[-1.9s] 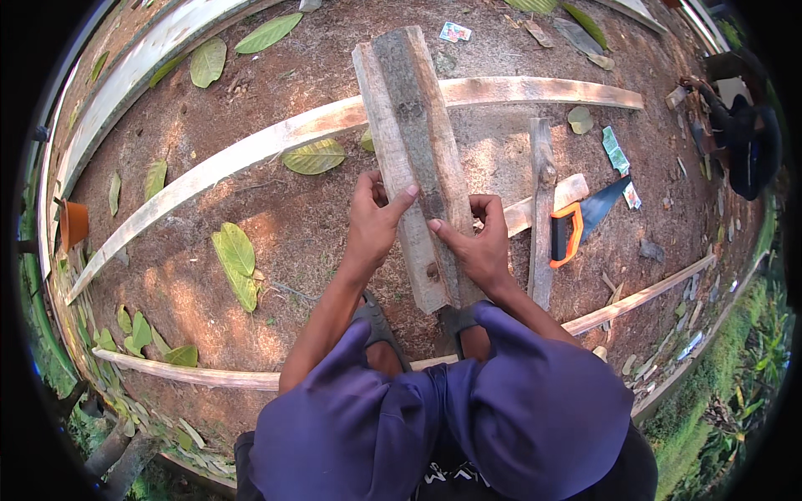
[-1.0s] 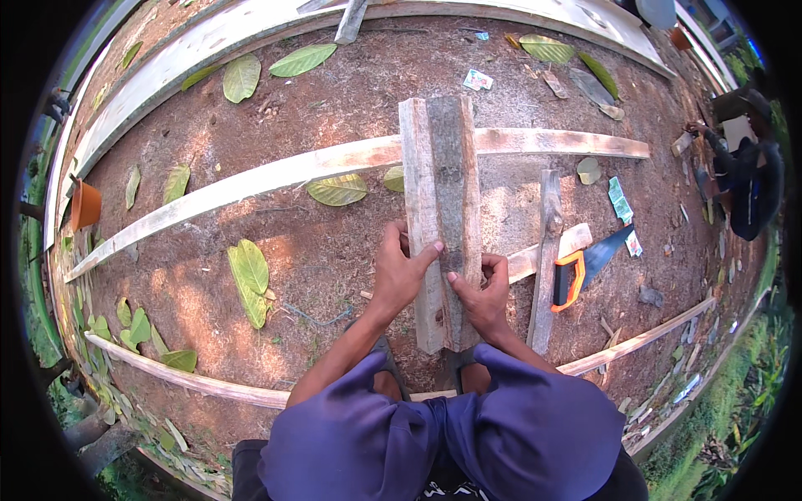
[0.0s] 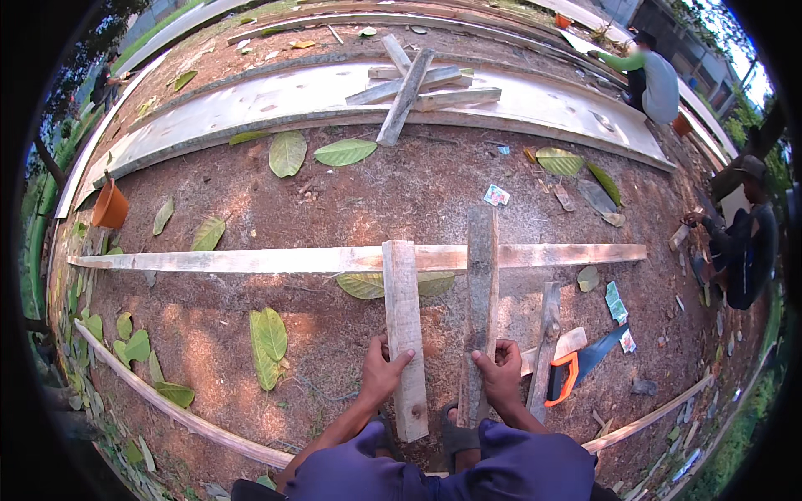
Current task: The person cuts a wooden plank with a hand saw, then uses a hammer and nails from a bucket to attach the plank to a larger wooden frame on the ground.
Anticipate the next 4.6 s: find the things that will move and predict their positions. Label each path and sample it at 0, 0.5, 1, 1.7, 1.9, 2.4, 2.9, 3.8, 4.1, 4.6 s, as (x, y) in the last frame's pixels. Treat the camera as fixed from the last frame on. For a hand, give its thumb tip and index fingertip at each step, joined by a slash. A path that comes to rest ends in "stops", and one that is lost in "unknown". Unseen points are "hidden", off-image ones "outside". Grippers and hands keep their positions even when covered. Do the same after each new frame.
short pale plank with a knot: (405, 341) (384, 344) (361, 135) (340, 112) stops
short plank with dark bark face: (481, 313) (457, 78) stops
left hand: (409, 350)/(394, 340) (382, 352)/(371, 346) (327, 133)/(335, 136) (319, 398)/(354, 401) (307, 356)/(345, 357) (507, 338)/(479, 283) (385, 349)/(369, 302) (227, 335)/(272, 343) (245, 342)/(307, 348) (284, 350)/(344, 359)
right hand: (473, 348)/(488, 339) (452, 282)/(461, 262) (500, 400)/(507, 393) (523, 411)/(523, 404) (575, 376)/(564, 368) (550, 336)/(545, 311) (533, 410)/(531, 396) (531, 390)/(551, 378) (533, 379)/(544, 378) (532, 387)/(544, 390)

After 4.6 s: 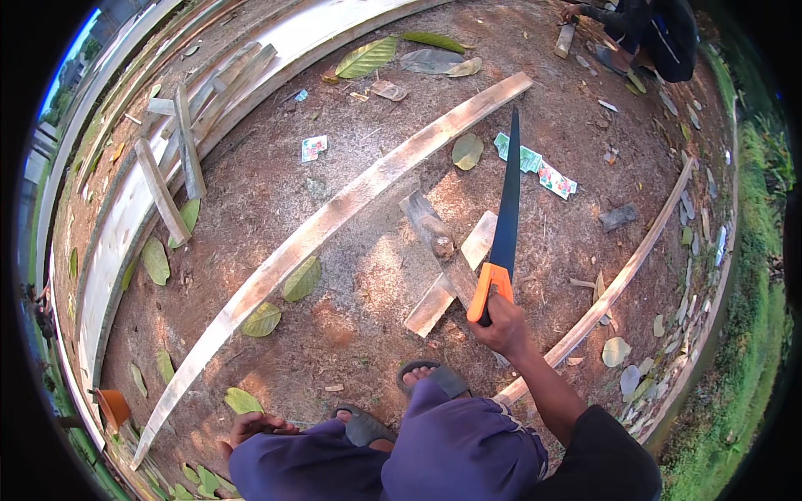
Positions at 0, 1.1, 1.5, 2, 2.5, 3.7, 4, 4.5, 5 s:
hand saw with orange handle: (503, 248) (227, 402) (287, 479) (307, 480) (255, 460) (307, 468) (331, 486) (331, 475) (335, 474)
grey knotty wood piece: (452, 261) (452, 261) (445, 266) (549, 253) (534, 305) (568, 296) stops
long pale wooden batten: (291, 254) (291, 254) (291, 254) (291, 254) (291, 254) (291, 254) (291, 254) (217, 343) (251, 402)
left hand: (213, 439)/(254, 416) (253, 419)/(258, 419) (305, 483)/(320, 487) (326, 483)/(338, 485) (310, 453)/(320, 459) (334, 477)/(340, 481) (348, 485)/(353, 490) (349, 477)/(358, 480) (353, 475)/(366, 478)
right hand: (471, 312)/(485, 309) (480, 291)/(500, 259) (476, 296)/(494, 267) (550, 287)/(574, 277) (527, 308)/(545, 308) (485, 339)/(476, 322) (445, 329)/(421, 303) (329, 244)/(295, 222) (381, 298)/(354, 275)

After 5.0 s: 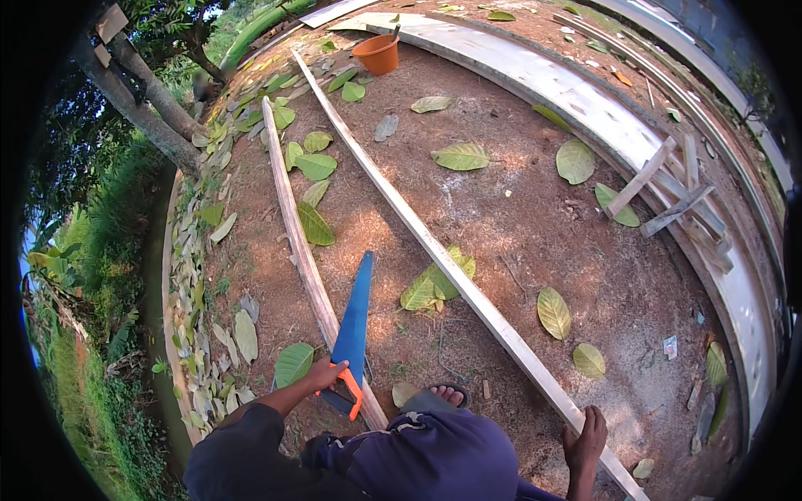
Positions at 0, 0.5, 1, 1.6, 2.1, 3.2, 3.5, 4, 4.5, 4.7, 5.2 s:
hand saw with orange handle: (350, 344) (352, 340) (334, 349) (300, 329) (414, 214) (572, 138) (571, 133) (504, 193) (400, 283) (372, 309) (382, 329)
long pale wooden batten: (464, 286) (462, 281) (422, 273) (438, 325) (336, 61) stops
left hand: (348, 364)/(337, 370) (349, 360)/(337, 367) (315, 359)/(308, 369) (284, 354)/(289, 372) (393, 253)/(390, 240) (584, 146)/(582, 140) (582, 148)/(577, 141) (512, 179)/(504, 161) (408, 268)/(408, 268) (380, 286)/(380, 293) (413, 318)/(418, 314)
right hand: (566, 432)/(589, 411) (555, 422)/(570, 408) (521, 458)/(536, 445) (527, 477)/(537, 467) outside/(584, 486) (569, 441)/(600, 449) (625, 360)/(638, 420) unknown

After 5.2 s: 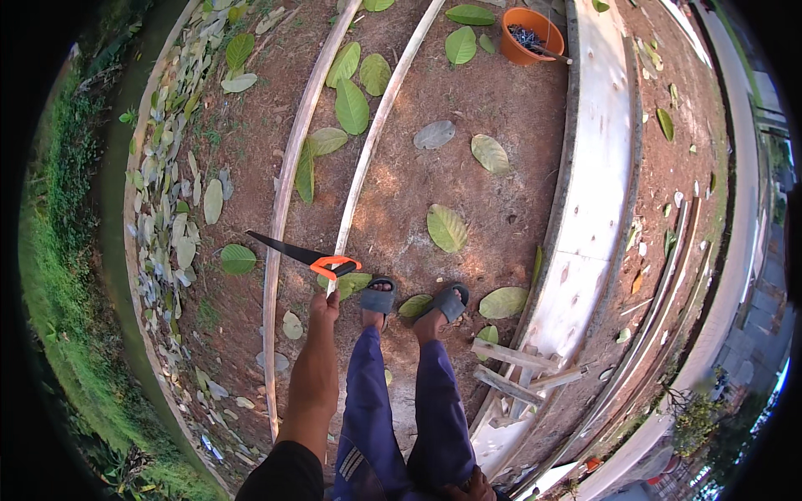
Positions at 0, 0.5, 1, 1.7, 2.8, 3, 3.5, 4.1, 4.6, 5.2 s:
hand saw with orange handle: (309, 257) (320, 258) hidden hidden hidden hidden (362, 252) stops
hammer with wooden handle: (549, 54) (549, 54) (549, 54) (549, 54) (549, 54) (549, 54) (549, 54) (549, 49) (591, 74) (555, 142)
left hand: (325, 288)/(329, 288) (377, 299)/(373, 302) (410, 71)/(393, 75) (574, 118)/(521, 110) (615, 95)/(597, 86) (564, 54)/(558, 48) (500, 50)/(498, 45) (541, 65)/(538, 65) (598, 74)/(568, 76) unknown
right hand: (447, 488)/(476, 467) (495, 431)/(497, 418) (536, 373)/(527, 368) (530, 321)/(515, 325) (555, 237)/(536, 256) (540, 186)/(531, 228) (538, 163)/(539, 197) (541, 136)/(541, 156) (569, 79)/(561, 80) (539, 142)/(534, 148)

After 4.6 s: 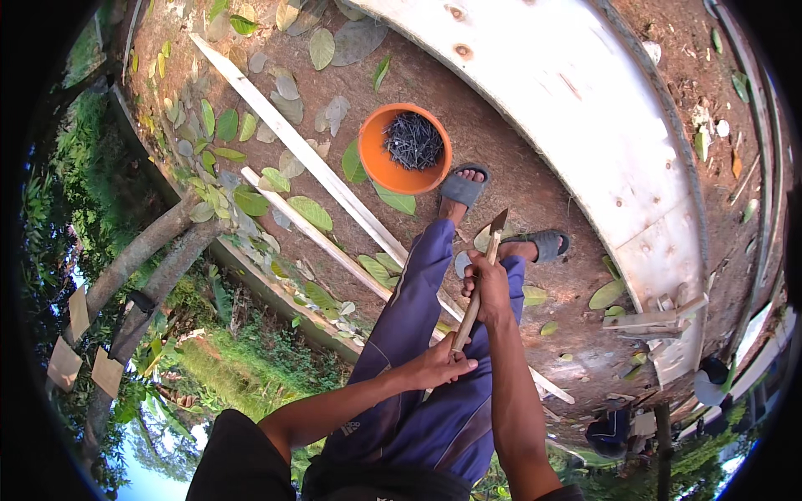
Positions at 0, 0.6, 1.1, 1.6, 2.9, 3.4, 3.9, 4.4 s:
hammer with wooden handle: (479, 282) (516, 309) (499, 233) (505, 213) stops
handful of steel nails: hidden hidden hidden hidden hidden (406, 154) (399, 173) (412, 133)
left hand: (472, 360)/(464, 346) (394, 487)/(383, 491) (361, 333)/(369, 325) (406, 161)/(416, 159) (404, 148)/(408, 146) (398, 161)/(407, 154) (404, 170)/(409, 172) (420, 144)/(412, 140)
right hand: (475, 255)/(472, 255) (513, 284)/(514, 288) (493, 224)/(503, 224) (508, 219)/(515, 219) (505, 217)/(511, 217) stops

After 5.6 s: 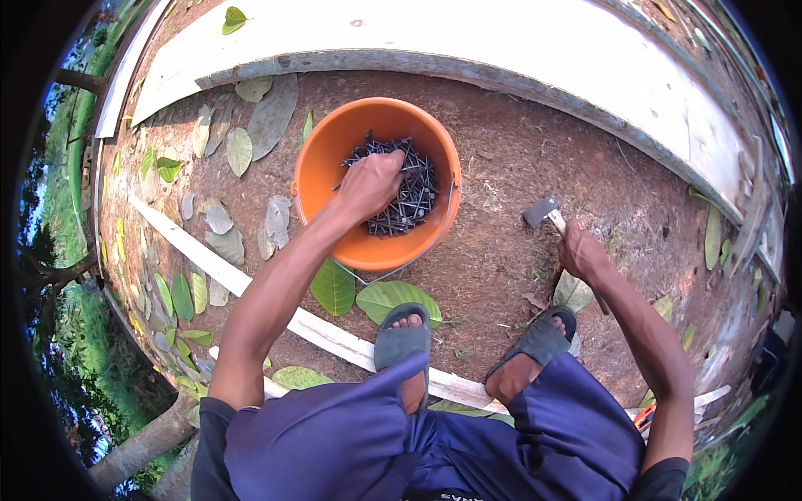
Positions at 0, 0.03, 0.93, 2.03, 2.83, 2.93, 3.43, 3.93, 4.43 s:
handful of steel nails: hidden hidden (418, 182) (395, 220) (395, 195) (395, 195) (398, 210) (378, 202) (377, 170)
left hand: (411, 176)/(395, 171) (410, 175)/(394, 171) (422, 162)/(420, 174) (396, 234)/(390, 228) (408, 179)/(417, 166) (408, 180)/(416, 164) (408, 193)/(417, 175) (373, 164)/(372, 162) (402, 169)/(393, 170)

